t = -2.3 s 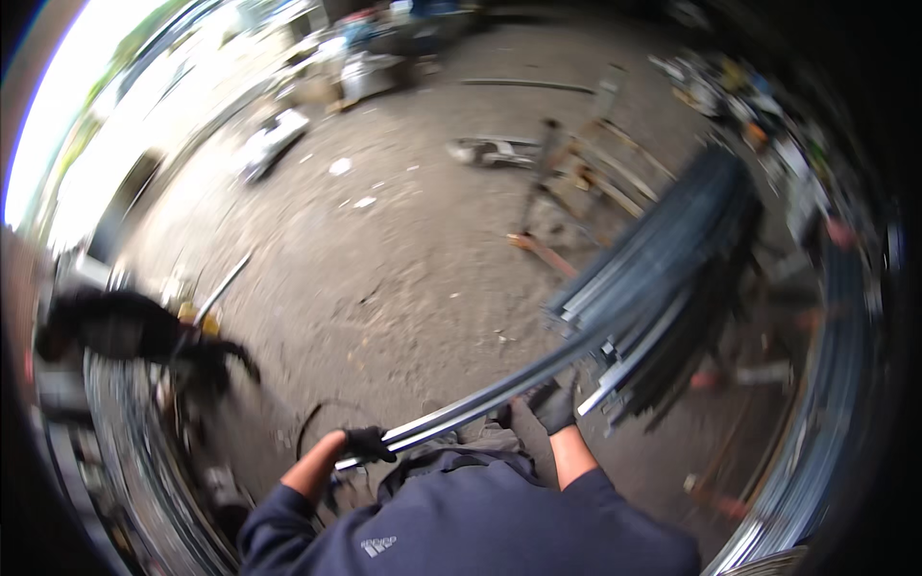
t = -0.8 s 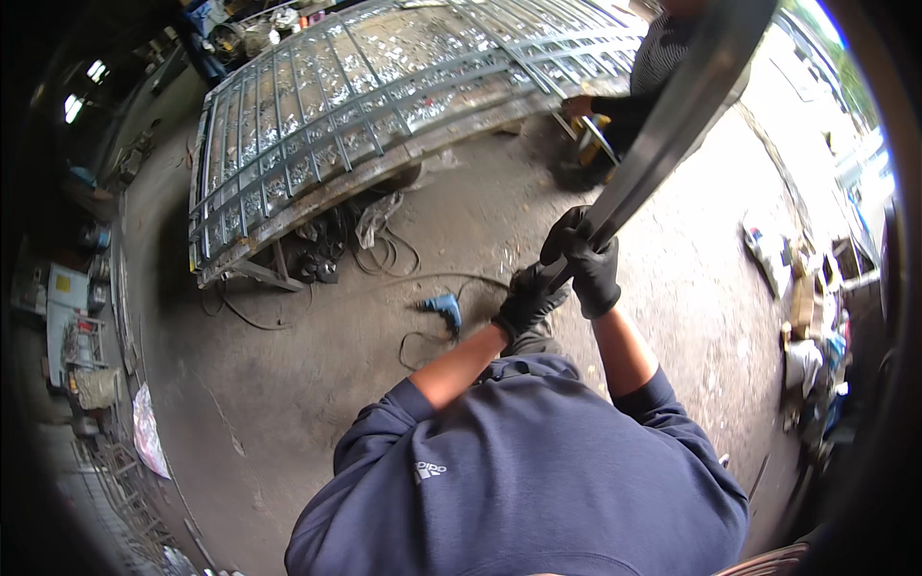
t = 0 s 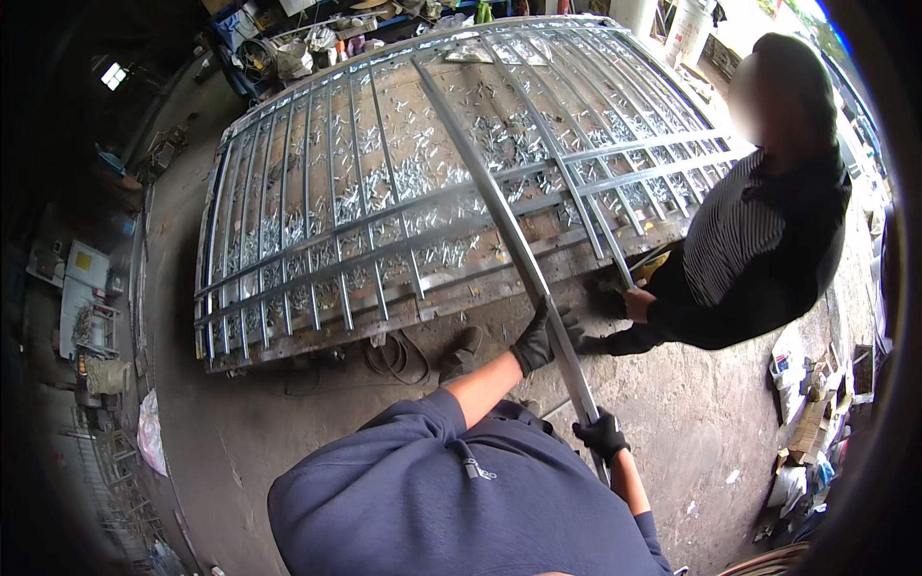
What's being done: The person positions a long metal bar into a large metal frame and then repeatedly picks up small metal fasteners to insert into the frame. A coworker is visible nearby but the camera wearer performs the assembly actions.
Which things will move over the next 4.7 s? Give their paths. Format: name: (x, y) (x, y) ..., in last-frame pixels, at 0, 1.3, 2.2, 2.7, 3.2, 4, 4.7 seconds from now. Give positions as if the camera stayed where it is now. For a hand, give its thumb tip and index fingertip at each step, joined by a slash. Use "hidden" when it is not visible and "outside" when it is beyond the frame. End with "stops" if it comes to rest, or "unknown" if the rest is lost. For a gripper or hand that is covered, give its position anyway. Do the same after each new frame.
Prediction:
long square metal bar: (510, 238) (473, 201) (503, 394) (495, 409) (493, 408) (476, 348) (456, 260)
long square metal bar: (511, 238) (473, 178) (511, 249) stops
long square metal bar: (514, 238) (480, 176) (519, 249) stops
left hand: (542, 298)/(570, 308) (503, 258)/(506, 260) (484, 311)/(489, 321) (463, 271)/(468, 273) (459, 269)/(465, 271) (463, 330)/(469, 335) (426, 287)/(430, 291)
right hand: (576, 427)/(583, 418) (539, 314)/(549, 308) (545, 538)/(539, 547) (519, 524)/(521, 524) (524, 513)/(522, 519) (510, 449)/(505, 459) (487, 387)/(491, 386)

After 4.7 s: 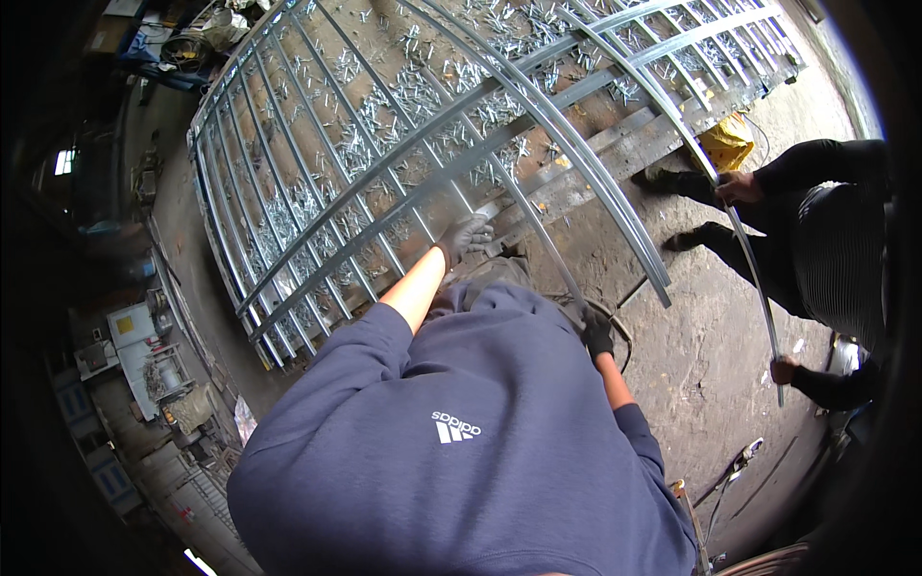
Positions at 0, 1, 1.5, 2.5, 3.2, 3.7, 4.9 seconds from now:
long square metal bar: (500, 167) (438, 90) (425, 74) (423, 83) stops
long square metal bar: (565, 141) (565, 141) (565, 141) (514, 101) (597, 240) (621, 303) (604, 239)
left hand: (482, 219)/(487, 219) (468, 145)/(469, 142) (474, 150)/(477, 146) (482, 218)/(484, 210) (596, 230)/(600, 237) (627, 304)/(628, 310) (536, 226)/(539, 230)
right hand: (578, 312)/(581, 308) (543, 246)/(550, 254) (536, 236)/(545, 246) (612, 252)/(614, 245) (668, 438)/(666, 441) (637, 391)/(631, 397) (650, 355)/(646, 363)

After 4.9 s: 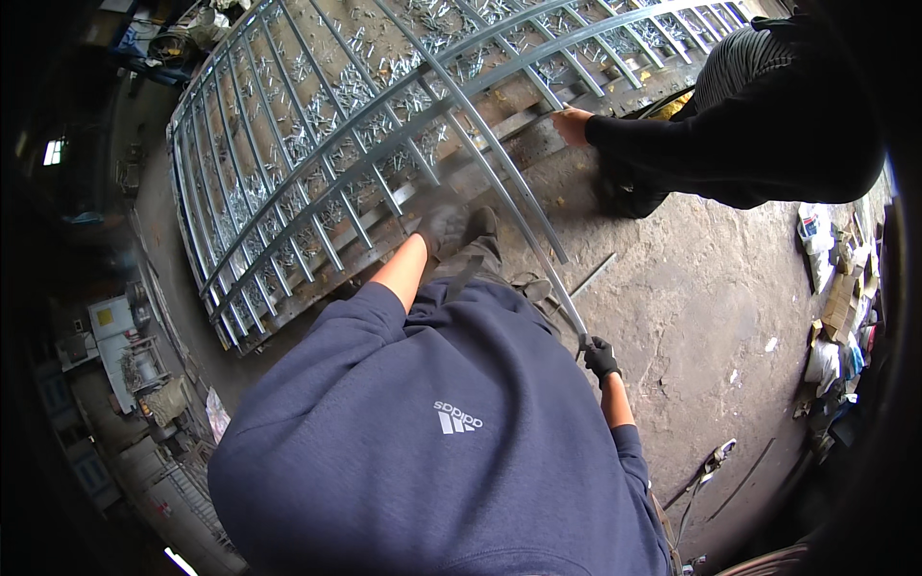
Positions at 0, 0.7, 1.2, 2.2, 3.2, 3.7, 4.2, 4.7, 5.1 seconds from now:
long square metal bar: (516, 216) (465, 149) (432, 100) (410, 68) stops
long square metal bar: (473, 115) (473, 115) (473, 115) (473, 115) (450, 85) (469, 103) (551, 234) (568, 260) (567, 241)
left hand: (455, 207)/(459, 211) (457, 171)/(463, 176) (427, 122)/(422, 114) (453, 140)/(438, 109) (456, 126)/(448, 108) (517, 164)/(523, 169) (536, 186)/(540, 195) (513, 143)/(519, 150) (517, 132)/(521, 139)
right hand: (582, 340)/(579, 349) (516, 251)/(531, 235) (527, 268)/(540, 265) (497, 199)/(504, 209) (541, 224)/(551, 229) (591, 319)/(594, 323) (618, 349)/(615, 357) (626, 394)/(621, 404) (627, 388)/(623, 396)

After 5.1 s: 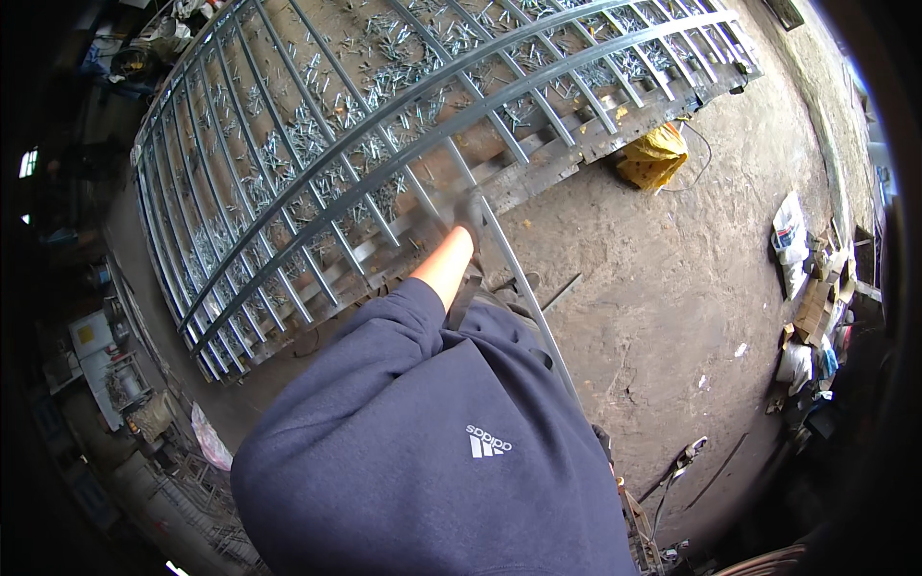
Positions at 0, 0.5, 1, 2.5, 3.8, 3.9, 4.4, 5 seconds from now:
long square metal bar: (527, 295) (494, 212) (441, 129) (389, 63) (385, 63) (385, 63) hidden hidden
left hand: (479, 184)/(482, 189) (448, 241)/(451, 239) (447, 212)/(444, 224) (439, 215)/(442, 222) (467, 214)/(466, 215) (465, 212)/(469, 214) (448, 208)/(454, 206) (441, 260)/(443, 262)
right hand: (585, 424)/(581, 430) (570, 345)/(566, 351) (532, 284)/(538, 266) (488, 204)/(493, 224) (509, 189)/(515, 195) (535, 192)/(540, 199) (585, 221)/(585, 226) (676, 194)/(671, 186)

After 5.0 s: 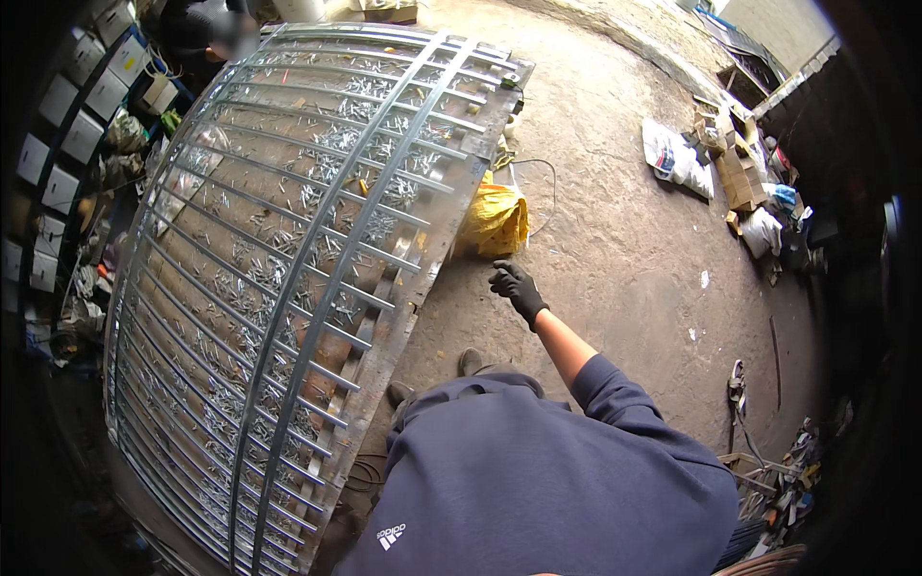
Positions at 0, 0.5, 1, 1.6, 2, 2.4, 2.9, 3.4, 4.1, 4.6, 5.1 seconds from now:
left hand: (375, 440)/(381, 438) (413, 373)/(414, 376) (413, 309)/(416, 328) (506, 276)/(511, 283) (556, 231)/(549, 243) (565, 219)/(560, 225) (611, 207)/(608, 214) (638, 226)/(637, 227) (483, 231)/(482, 257) (458, 238)/(463, 254) (500, 249)/(491, 256)
right hand: (502, 273)/(497, 267) (577, 325)/(573, 326) (613, 292)/(617, 285) (606, 149)/(606, 147) (577, 90)/(572, 89) (523, 84)/(511, 75) (403, 9)/(376, 3) (508, 98)/(490, 87) (443, 88)/(424, 75) (371, 123)/(346, 119) (348, 157)/(318, 169)

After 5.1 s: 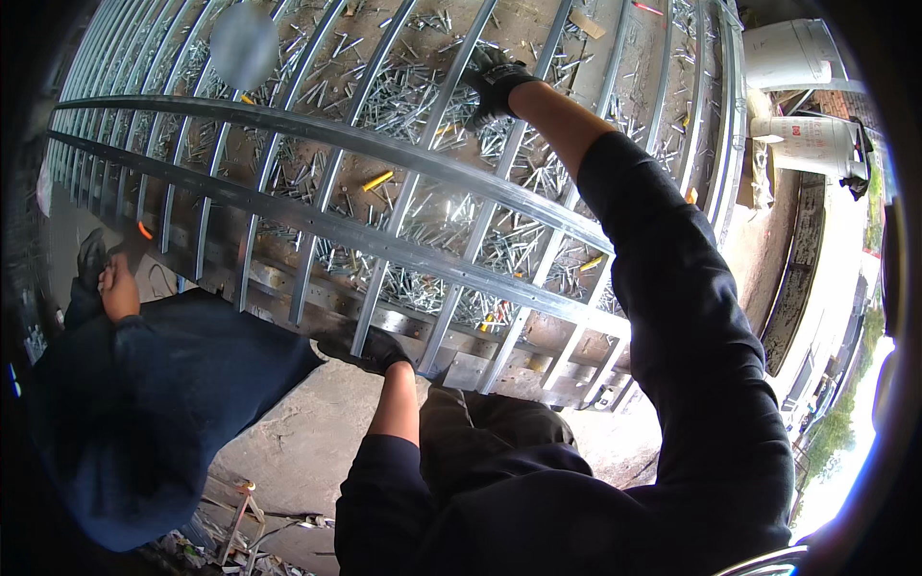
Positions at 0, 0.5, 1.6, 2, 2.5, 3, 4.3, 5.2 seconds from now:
handful of small metal bolts: (483, 89) (474, 108) (544, 354) (509, 451) (579, 474) (650, 414) (627, 389) (538, 460)
left hand: (357, 358)/(353, 341) (352, 354)/(346, 337) (323, 325)/(324, 299) (521, 452)/(519, 423) (552, 463)/(572, 457) (641, 401)/(653, 380) (646, 349)/(648, 364) (542, 426)/(534, 453)
right hand: (473, 128)/(452, 75) (471, 120)/(456, 98) (543, 355)/(532, 346) (512, 488)/(513, 478) (578, 511)/(587, 487) (646, 430)/(667, 412) (679, 375)/(677, 353) (658, 334)/(653, 334)

